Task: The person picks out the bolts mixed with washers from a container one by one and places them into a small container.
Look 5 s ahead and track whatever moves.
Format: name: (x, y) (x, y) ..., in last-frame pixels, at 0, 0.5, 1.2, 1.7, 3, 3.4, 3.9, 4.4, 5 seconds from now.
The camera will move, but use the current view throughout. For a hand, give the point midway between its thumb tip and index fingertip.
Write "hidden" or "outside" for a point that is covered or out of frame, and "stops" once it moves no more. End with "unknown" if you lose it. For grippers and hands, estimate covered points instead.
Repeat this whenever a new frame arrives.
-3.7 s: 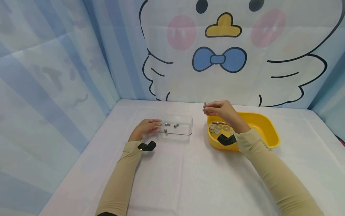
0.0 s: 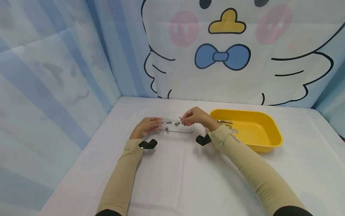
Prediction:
long thin silver bolt: (181, 119) (175, 134) stops
right hand: (183, 121) (183, 120) (183, 118) (185, 116) (212, 113) (222, 113) (228, 114) (228, 117) (227, 119)

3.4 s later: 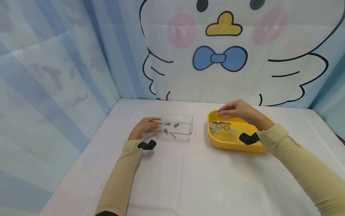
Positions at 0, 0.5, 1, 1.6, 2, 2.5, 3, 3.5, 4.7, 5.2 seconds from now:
right hand: (220, 113) (226, 115) (226, 117) (226, 120) (226, 122) (229, 124) (231, 127) stops

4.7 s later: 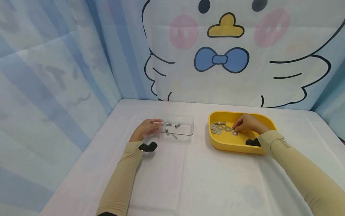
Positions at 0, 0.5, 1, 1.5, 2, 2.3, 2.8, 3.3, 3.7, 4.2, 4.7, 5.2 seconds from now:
small silver bolt: (234, 129) (233, 129) (230, 127) (233, 121) (233, 112) (228, 108) (216, 105) (204, 105) (200, 107) (195, 108) (193, 110) (190, 113)
right hand: (234, 130) (234, 129) (230, 126) (231, 120) (233, 111) (229, 107) (217, 105) (206, 104) (201, 104) (196, 105) (193, 109) (190, 113)

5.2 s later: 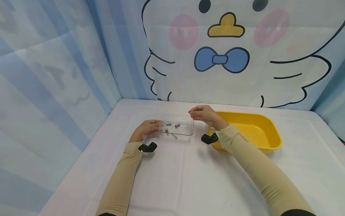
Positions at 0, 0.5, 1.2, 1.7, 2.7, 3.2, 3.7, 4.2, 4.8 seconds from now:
small silver bolt: (190, 113) (187, 116) (173, 129) stops
right hand: (190, 113) (189, 115) (188, 115) (188, 114) (197, 114) (205, 116) (215, 118) (220, 119) (221, 121)

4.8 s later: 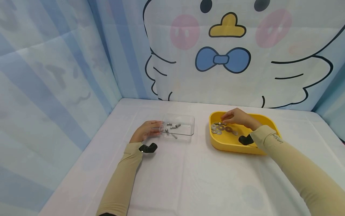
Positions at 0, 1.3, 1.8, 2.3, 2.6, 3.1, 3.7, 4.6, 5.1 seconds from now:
short thick silver bolt: (223, 124) (223, 127) (223, 127) (222, 127) (222, 127) (221, 126) (221, 123) (224, 114) (227, 109)
right hand: (222, 121) (223, 127) (223, 129) (224, 128) (223, 127) (222, 126) (221, 123) (224, 114) (228, 109)

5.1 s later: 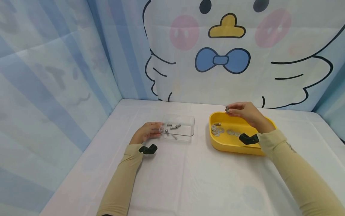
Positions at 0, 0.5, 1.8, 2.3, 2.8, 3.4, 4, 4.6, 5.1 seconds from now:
short thick silver bolt: (227, 109) (224, 107) (204, 107) (200, 108) (194, 109) (189, 114) (187, 129) stops
right hand: (227, 109) (224, 107) (205, 106) (201, 107) (196, 109) (190, 114) (189, 116) stops

